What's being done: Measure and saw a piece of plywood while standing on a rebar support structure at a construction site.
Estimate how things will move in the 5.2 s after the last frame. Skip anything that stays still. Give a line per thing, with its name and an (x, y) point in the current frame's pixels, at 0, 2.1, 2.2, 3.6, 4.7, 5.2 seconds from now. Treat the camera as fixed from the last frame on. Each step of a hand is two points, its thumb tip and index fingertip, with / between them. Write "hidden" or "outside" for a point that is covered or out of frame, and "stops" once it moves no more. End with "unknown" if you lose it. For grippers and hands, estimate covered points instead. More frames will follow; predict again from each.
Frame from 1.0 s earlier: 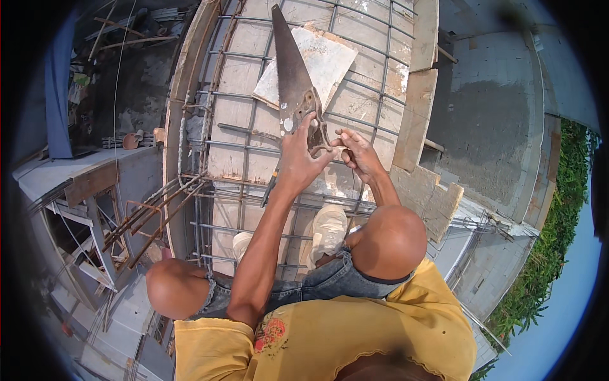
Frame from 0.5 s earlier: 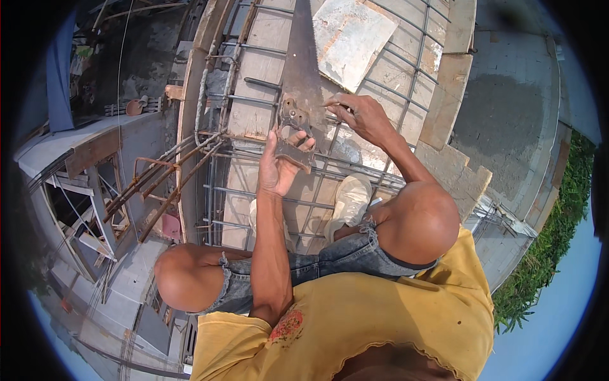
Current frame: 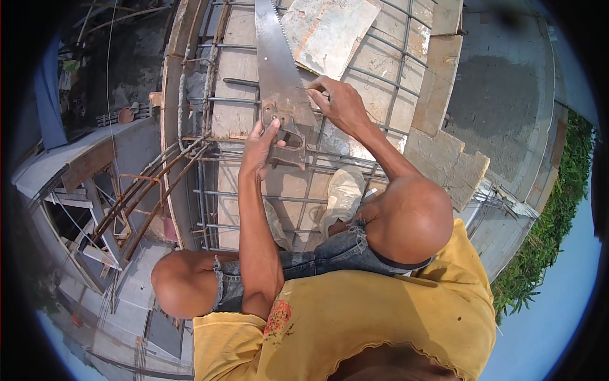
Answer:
hand saw: (279, 71) (299, 86) (299, 86) (296, 79) stops
short piece of thin tie wire: (324, 94) (339, 107) (339, 108) (309, 110) stops
left hand: (276, 123)/(278, 123) (297, 139)/(294, 126) (297, 140)/(294, 125) (299, 139)/(290, 115) (302, 141)/(289, 110) (300, 140)/(281, 106)
right hand: (313, 94)/(315, 89) (316, 116)/(320, 114) (316, 115)/(320, 113) (317, 120)/(317, 108) (315, 118)/(317, 109) (306, 122)/(311, 115)

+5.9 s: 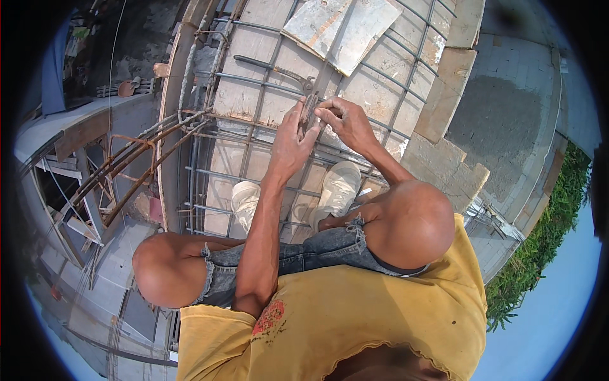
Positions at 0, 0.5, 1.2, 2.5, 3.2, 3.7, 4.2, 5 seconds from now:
hand saw: (322, 76) (325, 72) (321, 71) (304, 66) (307, 71) stops
short piece of thin tie wire: (319, 110) (321, 110) (322, 107) (306, 107) (312, 113) (320, 115) (325, 116) (322, 122)
left hand: (315, 126)/(301, 100) (318, 124)/(305, 101) (317, 121)/(306, 98) (305, 123)/(304, 104) (304, 127)/(286, 115) (316, 121)/(290, 114) (320, 115)/(282, 105) (314, 114)/(275, 106)
right hand: (318, 114)/(319, 114) (323, 118)/(322, 113) (319, 116)/(319, 115) (302, 114)/(310, 111) (317, 116)/(318, 118) (326, 119)/(327, 118) stops

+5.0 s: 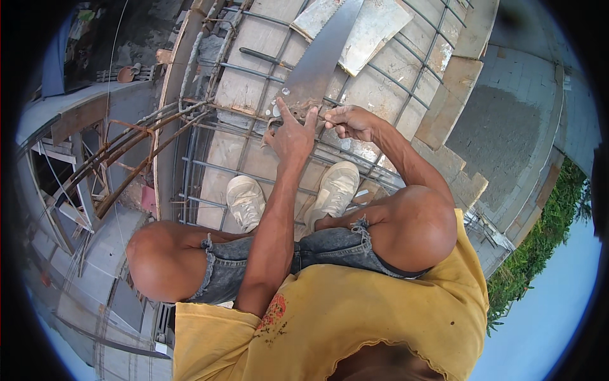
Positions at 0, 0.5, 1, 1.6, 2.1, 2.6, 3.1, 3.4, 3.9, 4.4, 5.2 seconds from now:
hand saw: (313, 72) (312, 70) (314, 66) (293, 76) (237, 26) (266, 22) (279, 24) (283, 30) (295, 38) (287, 45) (297, 55)
long pincer pliers with black and yellow grips: (282, 64) (282, 64) (282, 64) (282, 64) (301, 87) (340, 131) (352, 103) (349, 98) (451, 114) (326, 114) (315, 96)
short piece of thin tie wire: (324, 120) (322, 121) (323, 117) (298, 101) (264, 81) (298, 87) (305, 91) (306, 93) (309, 94) (304, 91) (302, 92)
left hand: (317, 112)/(278, 101) (312, 111)/(274, 101) (309, 109)/(269, 101) (278, 95)/(291, 106) (234, 82)/(230, 71) (258, 84)/(248, 77) (273, 86)/(262, 79) (281, 90)/(262, 82) (291, 92)/(268, 80) (285, 88)/(261, 82) (292, 92)/(270, 89)
right hand: (327, 115)/(321, 119) (331, 142)/(336, 126) (327, 110)/(324, 118) (325, 88)/(329, 69) (314, 93)/(320, 75) (391, 131)/(399, 115) (382, 100)/(390, 82) (379, 92)/(373, 87) (485, 100)/(471, 61) (360, 124)/(348, 102) (352, 106)/(323, 81)

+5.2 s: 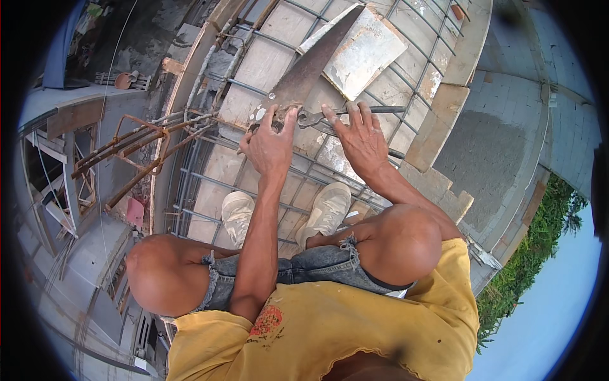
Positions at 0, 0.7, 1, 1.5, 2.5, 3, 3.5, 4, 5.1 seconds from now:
hand saw: (303, 78) (309, 81) (313, 73) (289, 56) (279, 53) (293, 62) (281, 50) (290, 50) (270, 48)
long pincer pliers with black and yellow grips: (341, 114) (330, 138) (334, 158) (335, 116) (338, 108) (336, 142) (322, 141) (331, 150) (323, 147)
short piece of thin tie wire: (304, 114) (305, 121) (311, 122) (302, 100) (297, 90) (300, 105) (295, 98) (310, 107) (284, 115)
left hand: (296, 113)/(273, 109) (299, 120)/(276, 113) (303, 119)/(280, 107) (293, 102)/(263, 91) (291, 95)/(252, 84) (288, 105)/(256, 92) (279, 93)/(254, 86) (287, 94)/(258, 81) (273, 102)/(242, 91)
right hand: (349, 130)/(325, 105) (333, 149)/(331, 140) (325, 164)/(320, 160) (345, 137)/(349, 107) (367, 138)/(359, 99) (356, 150)/(353, 173) (335, 154)/(319, 161) (351, 149)/(320, 174) (350, 142)/(316, 170)

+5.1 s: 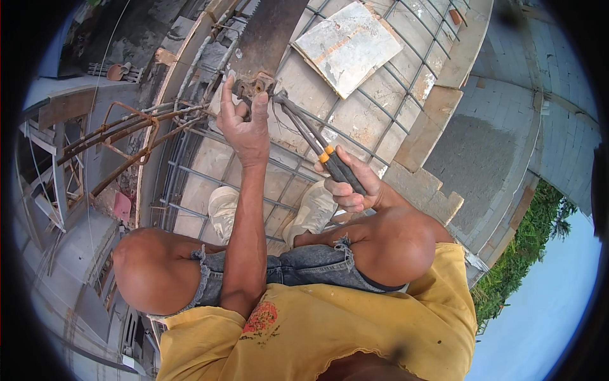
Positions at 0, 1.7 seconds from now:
short piece of thin tie wire: (276, 109) (287, 98)
left hand: (266, 95)/(235, 83) (285, 95)/(244, 83)
right hand: (342, 139)/(306, 166) (321, 155)/(320, 127)

